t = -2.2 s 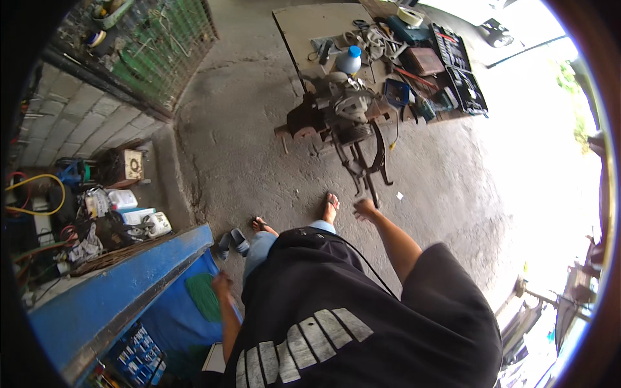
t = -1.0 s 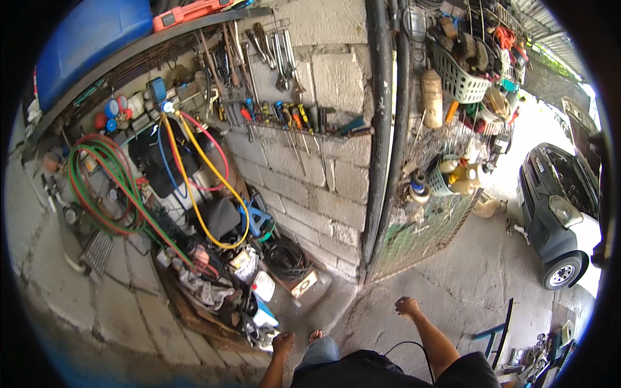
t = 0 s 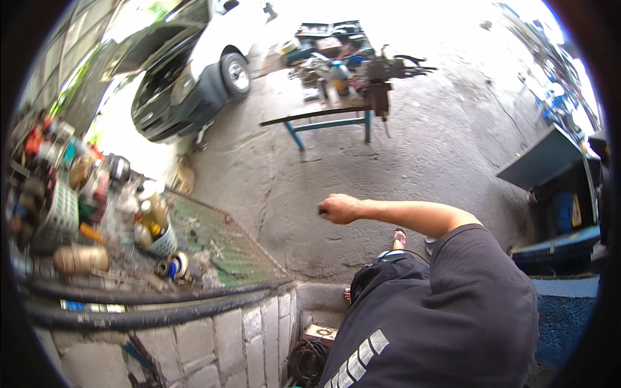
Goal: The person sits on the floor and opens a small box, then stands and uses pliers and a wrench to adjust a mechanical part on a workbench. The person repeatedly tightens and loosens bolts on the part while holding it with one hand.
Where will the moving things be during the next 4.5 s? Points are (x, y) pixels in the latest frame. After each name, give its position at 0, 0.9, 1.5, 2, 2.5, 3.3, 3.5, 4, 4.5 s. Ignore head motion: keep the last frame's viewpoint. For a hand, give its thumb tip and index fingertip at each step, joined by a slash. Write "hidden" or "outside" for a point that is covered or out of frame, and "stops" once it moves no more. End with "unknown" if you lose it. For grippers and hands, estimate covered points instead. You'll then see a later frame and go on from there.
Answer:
silver adjustable wrench: (167, 373) (437, 128) (447, 103) (425, 65) (407, 39) (404, 44) (401, 44) (398, 45) (395, 40)
left hand: outside (407, 152)/(395, 144) (397, 116)/(394, 114) (406, 90)/(407, 94) (408, 83)/(410, 90) stops
right hand: (323, 217)/(323, 214) (433, 128)/(436, 137) (443, 102)/(444, 110) (427, 76)/(430, 76) (419, 46)/(420, 47) (418, 50)/(419, 54) (418, 49)/(419, 51) (416, 49)/(418, 50) (413, 47)/(413, 46)

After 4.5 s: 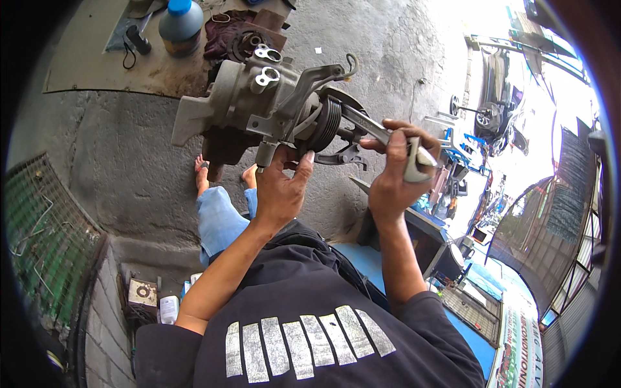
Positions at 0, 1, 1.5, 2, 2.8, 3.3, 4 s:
silver adjustable wrench: (383, 135) (367, 183) (349, 180) (347, 175) (348, 164) (357, 149) (376, 153)
dark metal gear puller: (346, 134) (378, 143) (342, 130) (345, 132) (344, 135) (343, 133) (349, 137)
left hand: (312, 155)/(306, 158) (383, 168)/(373, 152) (317, 143)/(366, 121) (324, 143)/(372, 121) (330, 145)/(369, 120) (333, 145)/(369, 119) (342, 186)/(330, 171)
right hand: (399, 133)/(401, 127) (375, 157)/(367, 160) (363, 162)/(344, 146) (362, 159)/(341, 141) (370, 140)/(345, 143) (359, 139)/(348, 134) (393, 138)/(384, 141)

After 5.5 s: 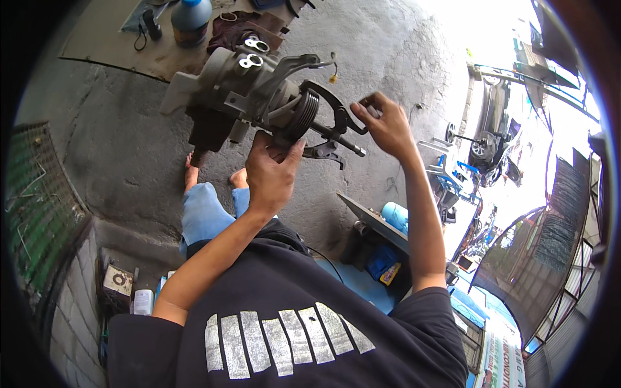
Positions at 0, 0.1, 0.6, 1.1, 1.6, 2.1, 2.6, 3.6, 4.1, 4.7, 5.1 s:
silver adjustable wrench: (374, 112) (388, 130) (360, 188) (355, 185) (363, 194) (376, 186) (377, 193) (351, 195) (338, 183) (344, 161) (347, 163)
left hand: (301, 142)/(289, 137) (301, 142)/(289, 134) (298, 141)/(284, 132) (299, 138)/(286, 130) (297, 139)/(284, 130) (297, 141)/(284, 130) (311, 145)/(314, 149) (309, 137)/(320, 144) (308, 135)/(320, 143) (309, 137)/(321, 145) (315, 138)/(319, 150)
right hand: (350, 105)/(362, 104) (371, 120)/(378, 126) (363, 141)/(357, 154) (369, 142)/(359, 154) (369, 139)/(348, 155) (361, 139)/(354, 159) (363, 142)/(353, 164) (367, 139)/(347, 152) (366, 139)/(346, 147) (363, 141)/(348, 144) (369, 141)/(353, 143)

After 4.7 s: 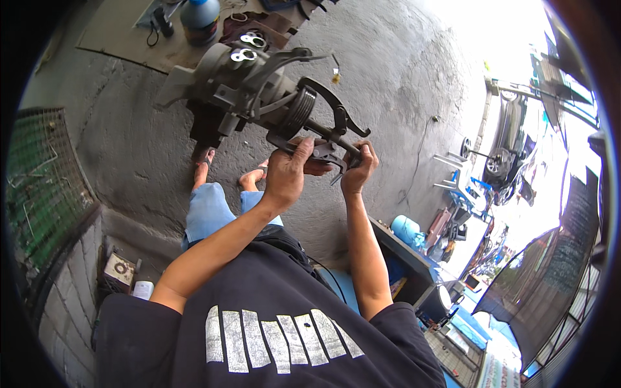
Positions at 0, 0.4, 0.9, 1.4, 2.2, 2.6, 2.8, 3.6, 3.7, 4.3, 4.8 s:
silver adjustable wrench: (347, 166) (350, 169) (352, 170) (369, 160) (367, 160) (361, 145) (358, 137) (340, 95) (338, 95) stops
dark metal gear puller: (328, 134) (334, 136) (337, 138) (340, 139) (337, 140) (336, 144) (332, 140) stops
left hand: (308, 138)/(322, 146) (314, 139)/(320, 152) (315, 137)/(327, 149) (314, 139)/(327, 146) (308, 138)/(323, 145) (306, 144)/(316, 144) (303, 148)/(312, 143) (304, 152)/(310, 148) (305, 151)/(312, 148) (305, 147)/(314, 145) (306, 145)/(314, 145)
right hand: (368, 146)/(353, 149) (374, 147)/(359, 149) (374, 150)/(363, 146) (379, 148)/(367, 154) (375, 146)/(365, 154) (380, 148)/(366, 154) (386, 154)/(373, 159) (317, 96)/(320, 90) (318, 96)/(324, 90) (317, 94)/(321, 87) (311, 94)/(317, 84)

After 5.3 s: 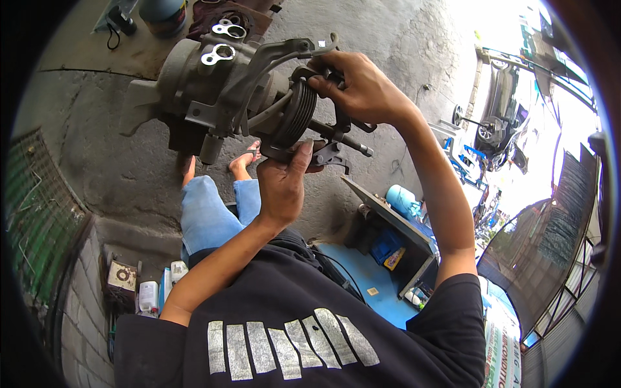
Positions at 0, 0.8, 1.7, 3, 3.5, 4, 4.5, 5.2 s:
silver adjustable wrench: (335, 80) (344, 68) hidden (339, 54) (338, 59) (341, 73) (344, 77) (336, 82)
dark metal gear puller: (334, 134) (333, 128) (385, 105) (338, 116) (334, 122) (338, 135) (338, 142) (333, 132)
left hand: (308, 147)/(317, 144) (279, 108)/(282, 87) (293, 81)/(311, 70) (377, 137)/(382, 133) (368, 139)/(387, 133) (374, 154)/(382, 155) (349, 190)/(355, 178) (295, 145)/(290, 139)
right hand: (310, 83)/(317, 69) (316, 74)/(326, 64) (410, 29)/(396, 5) (310, 68)/(316, 55) (309, 71)/(318, 60) (315, 78)/(323, 66) (314, 83)/(317, 75) (310, 85)/(314, 76)

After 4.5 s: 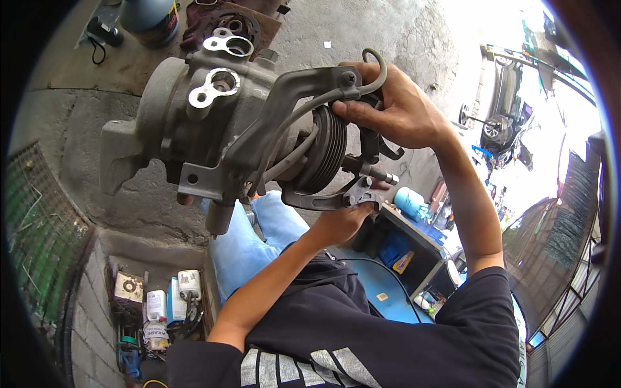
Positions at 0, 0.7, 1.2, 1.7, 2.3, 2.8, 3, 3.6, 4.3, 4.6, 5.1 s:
silver adjustable wrench: (373, 99) (362, 105) (357, 102) (354, 99) (348, 96) (350, 89) (392, 116) (369, 190) (367, 183) (357, 173) (354, 185)
dark metal gear puller: (359, 167) (359, 166) (358, 166) (356, 166) (355, 165) (353, 165) (354, 165) (337, 159) (317, 149) (326, 152) (317, 148)
left hand: (366, 213)/(373, 200) (317, 185)/(309, 173) (313, 185)/(307, 174) (318, 181)/(288, 165) (312, 179)/(299, 168) (310, 178)/(300, 169) (310, 179)/(299, 170) (279, 177)/(282, 172) (268, 168)/(258, 157) (297, 167)/(291, 160) (297, 162)/(297, 149)
right hand: (338, 108)/(339, 94) (333, 110)/(335, 96) (332, 110)/(331, 98) (328, 108)/(330, 96) (322, 105)/(318, 88) (323, 105)/(321, 90) (381, 89)/(369, 99) (382, 163)/(364, 161) (383, 163)/(364, 153) (372, 156)/(350, 150) (375, 153)/(351, 157)

